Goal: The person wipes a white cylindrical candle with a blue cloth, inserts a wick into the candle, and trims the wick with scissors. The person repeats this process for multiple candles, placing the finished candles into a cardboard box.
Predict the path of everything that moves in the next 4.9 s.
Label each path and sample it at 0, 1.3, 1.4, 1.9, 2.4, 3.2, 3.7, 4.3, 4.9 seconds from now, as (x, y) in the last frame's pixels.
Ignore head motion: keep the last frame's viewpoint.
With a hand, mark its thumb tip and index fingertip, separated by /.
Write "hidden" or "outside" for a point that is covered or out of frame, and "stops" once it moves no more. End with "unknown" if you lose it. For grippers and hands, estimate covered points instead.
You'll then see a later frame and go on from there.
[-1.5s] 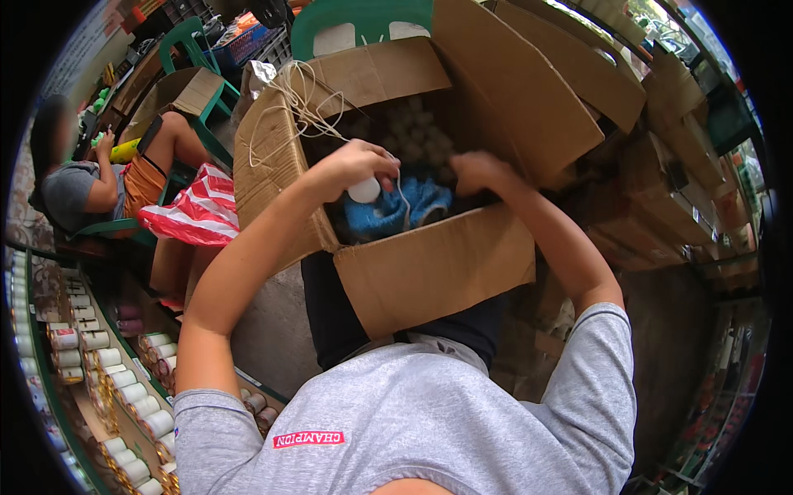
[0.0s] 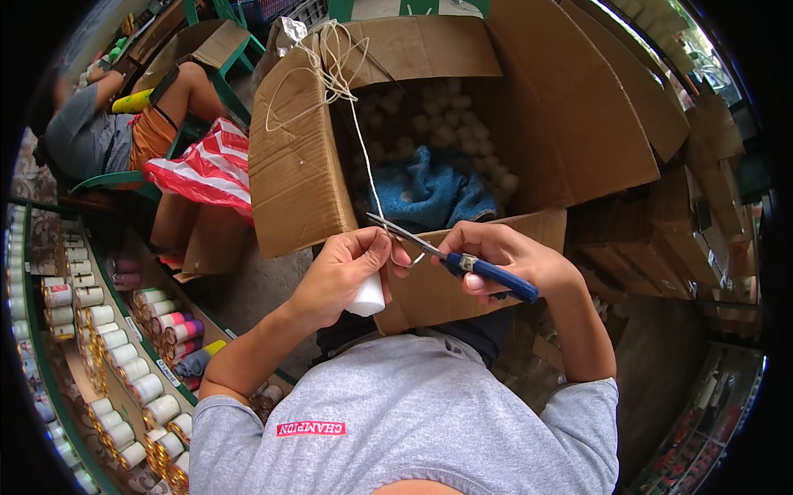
white cylindrical candle: (365, 295) hidden hidden (332, 134) (383, 159) (401, 168) (411, 169) (406, 165) (405, 164)
white wick string: (341, 93) (338, 87) (337, 81) (341, 75) (349, 74) (354, 83) (355, 86) (351, 90) (343, 90)
left hand: (387, 236)/(399, 263) (361, 136)/(378, 114) (370, 125)/(380, 114) (316, 95)/(356, 97) (366, 127)/(395, 133) (398, 144)/(407, 142) (388, 140)/(407, 144) (410, 168)/(397, 135) (419, 179)/(400, 129)
right hand: (458, 282)/(444, 262) (414, 198)/(386, 187) (428, 222)/(402, 206) (484, 174)/(481, 144) (456, 178)/(449, 157) (449, 188)/(450, 180) (445, 184)/(451, 177) (451, 178)/(459, 175) (451, 187)/(456, 178)

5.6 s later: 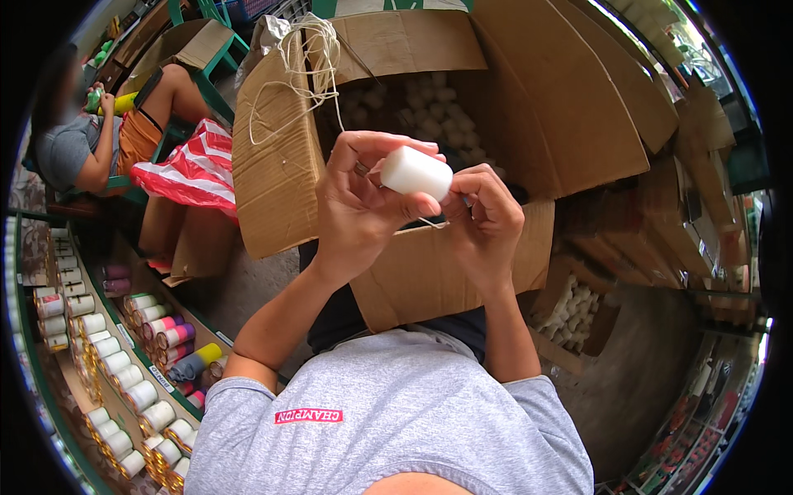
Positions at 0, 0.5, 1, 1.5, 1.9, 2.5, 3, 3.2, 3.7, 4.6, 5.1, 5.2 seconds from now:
white cylindrical candle: (416, 174) (420, 179) (422, 199) (426, 209) (397, 188) (434, 220) (416, 185) (430, 215) (427, 219) (371, 96) (386, 130) (404, 139)
blue-handled scissors: hidden hidden hidden hidden hidden hidden hidden hidden hidden hidden (509, 116) (582, 93)
white wick string: (320, 89) (312, 89) (320, 90) (323, 94) (325, 94) (331, 95) (338, 93) (336, 96) (330, 94) (308, 88) (303, 88) (308, 82)
left hand: (438, 207)/(403, 143) (446, 214)/(431, 145) (423, 176)/(428, 166) (433, 165)/(434, 168) (432, 169)/(427, 167) (449, 177)/(441, 171) (454, 187)/(453, 176) (455, 181)/(447, 169) (445, 173)/(448, 171) (366, 99)/(381, 78) (399, 137)/(402, 119) (411, 142)/(418, 126)
right hand: (435, 192)/(443, 189) (455, 182)/(453, 169) (465, 173)/(473, 168) (450, 185)/(456, 179) (447, 177)/(453, 168) (452, 178)/(459, 176) (459, 183)/(463, 188) (447, 184)/(460, 183) (444, 184)/(456, 182) (500, 189)/(492, 177) (520, 146)/(506, 117) (564, 105)/(559, 66)

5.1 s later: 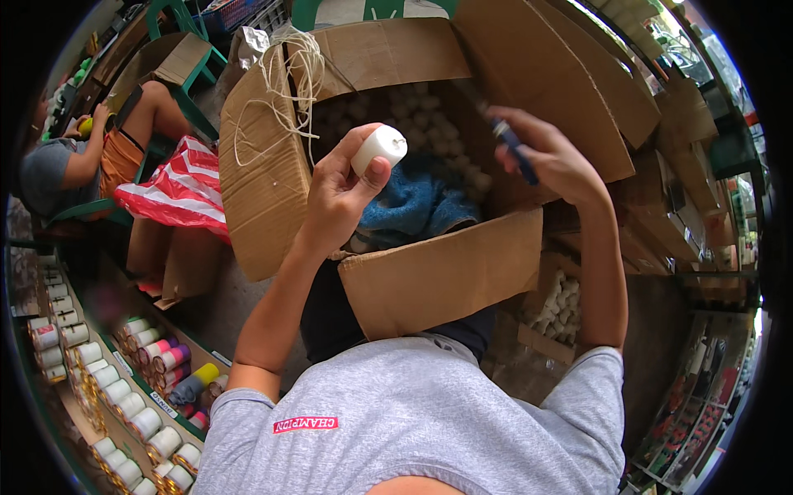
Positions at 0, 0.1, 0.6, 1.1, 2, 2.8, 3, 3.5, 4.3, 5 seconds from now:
white cylindrical candle: (380, 150) (399, 158) (416, 184) (420, 200) (363, 117) (503, 269) (556, 295) hidden hidden hidden
blue-handled scissors: (498, 127) (574, 108) (561, 184) (566, 205) (512, 185) (546, 250) (579, 292) (619, 290) hidden hidden
white wick string: (295, 109) (300, 103) (313, 106) (316, 107) (317, 96) (391, 132) (367, 131) (287, 108) (304, 100) (301, 101)
thin metal rod: (337, 73) (337, 73) (337, 73) (337, 73) (337, 73) hidden hidden hidden hidden (353, 49)
left hand: (395, 158)/(395, 137) (408, 163)/(412, 143) (422, 186)/(428, 168) (427, 205)/(430, 183) (355, 125)/(390, 115) (490, 290)/(515, 251) (473, 235)/(486, 199) (419, 220)/(410, 193) (394, 228)/(399, 227) (393, 223)/(401, 222)
right hand: (510, 157)/(495, 127) (556, 122)/(550, 81) (536, 208)/(560, 136) (510, 214)/(540, 155) (504, 217)/(483, 163) (546, 278)/(526, 226) (581, 296)/(566, 276) (611, 290)/(613, 272) (390, 148)/(389, 142) (394, 53)/(395, 53)

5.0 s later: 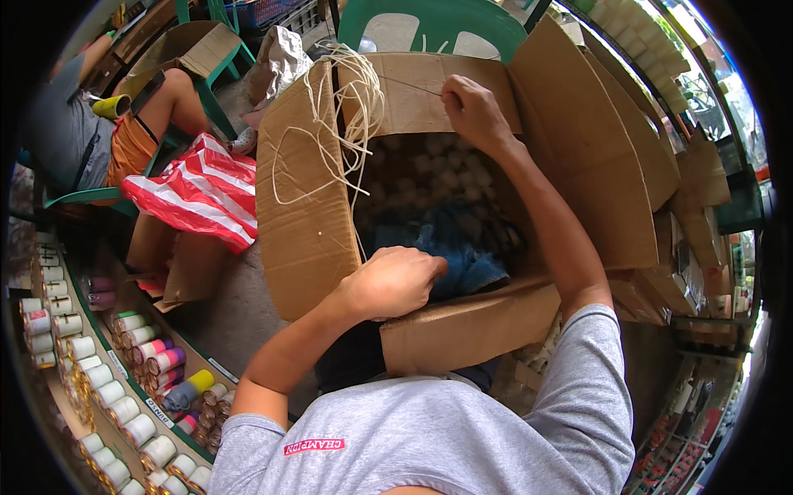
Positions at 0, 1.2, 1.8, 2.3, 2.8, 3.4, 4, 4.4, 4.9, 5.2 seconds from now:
white cylindrical candle: hidden (434, 211) (440, 209) (475, 263) (486, 261) (504, 230) (508, 251) (510, 263) (512, 260) (522, 278)
blue cloth: (446, 247) (446, 247) (466, 236) (483, 239) (486, 261) (490, 253) (507, 256) (489, 281) (519, 257) (528, 252)
white wick string: (344, 134) (340, 128) (354, 137) (388, 166) (407, 167) (399, 155) (408, 162) (407, 167) (407, 166) (423, 178)
left hand: (429, 279)/(435, 276) (437, 226)/(435, 187) (427, 190)/(440, 207) (487, 273)/(473, 252) (488, 276)/(475, 246) (486, 242)/(487, 227) (520, 278)/(537, 232) (504, 262)/(539, 248) (517, 285)/(525, 229) (524, 299)/(529, 250)
right hand: (447, 95)/(448, 95) (441, 208)/(431, 203) (522, 263)/(508, 249) (507, 250)/(509, 245) (517, 263)/(512, 245) (505, 260)/(523, 206) (518, 243)/(515, 228) (515, 244)/(501, 234) (521, 245)/(526, 246) (518, 243)/(526, 244)

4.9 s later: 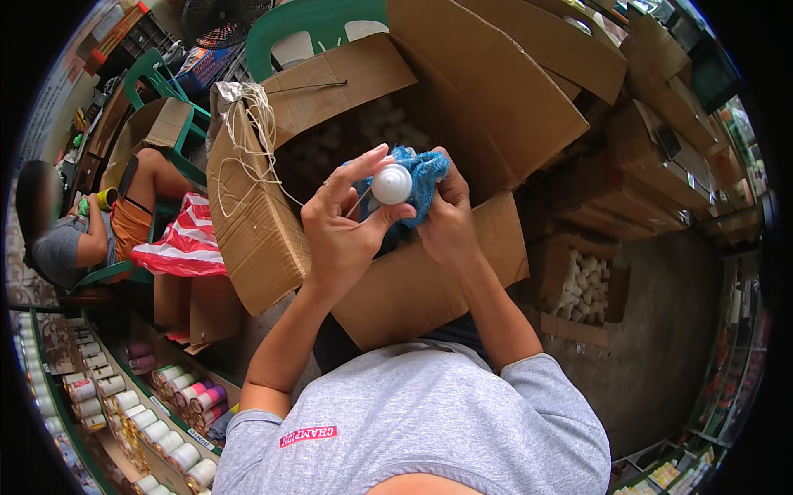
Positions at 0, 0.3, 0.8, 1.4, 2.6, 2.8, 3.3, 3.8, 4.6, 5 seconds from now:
white cylindrical candle: (392, 184) (403, 196) (371, 170) (388, 187) (339, 190) (302, 166) (256, 175) (302, 202) (301, 207) (307, 208)
blue cloth: (419, 183) (425, 176) (402, 196) (418, 208) (360, 227) (337, 244) stops
white wick string: (252, 148) (257, 150) (255, 148) (261, 153) (248, 160) (250, 157) (272, 155) (259, 162) stops
left hand: (414, 208)/(387, 151) (421, 217)/(394, 167) (383, 182)/(364, 155) (395, 203)/(390, 169) (310, 189)/(339, 155) (264, 167)/(308, 140) (237, 165)/(273, 149) (317, 220)/(293, 181) (318, 223)/(300, 185) (322, 225)/(308, 186)
right hand: (413, 171)/(414, 169) (410, 171)/(412, 167) (401, 190)/(401, 163) (421, 192)/(426, 192) (396, 201)/(386, 178) (370, 204)/(372, 163) (367, 226)/(356, 219) (373, 198)/(366, 190) (372, 196)/(362, 191) (369, 205)/(363, 196)

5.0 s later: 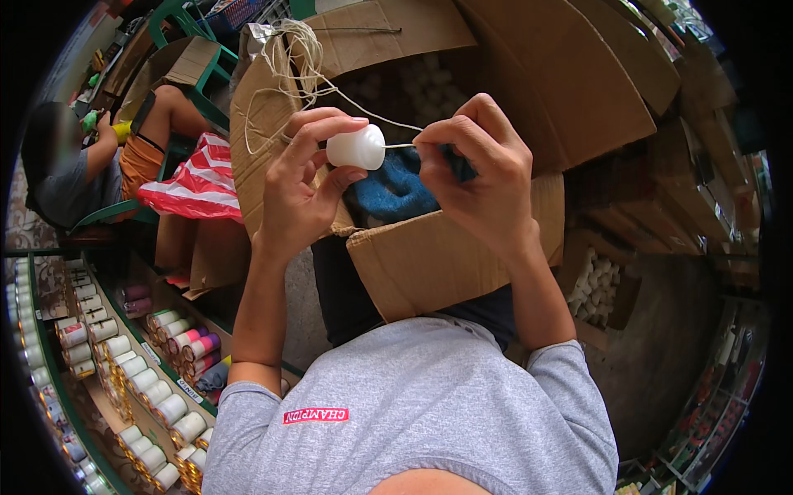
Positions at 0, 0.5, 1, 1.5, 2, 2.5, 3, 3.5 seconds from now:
white cylindrical candle: (357, 147) (391, 146) (411, 166) (406, 179) (384, 162) (391, 168) (392, 163) (417, 173)
left hand: (370, 169)/(363, 122) (396, 166)/(362, 100) (423, 172)/(416, 141) (412, 138)/(422, 143) (419, 153)/(416, 148) (432, 158)/(427, 152) (437, 149)/(424, 142) (432, 144)/(420, 137)
right hand: (427, 155)/(426, 143) (424, 164)/(431, 139) (443, 139)/(436, 135) (440, 164)/(439, 159) (434, 155)/(439, 149) (437, 158)/(438, 163) (435, 154)/(443, 152) (439, 149)/(449, 156)

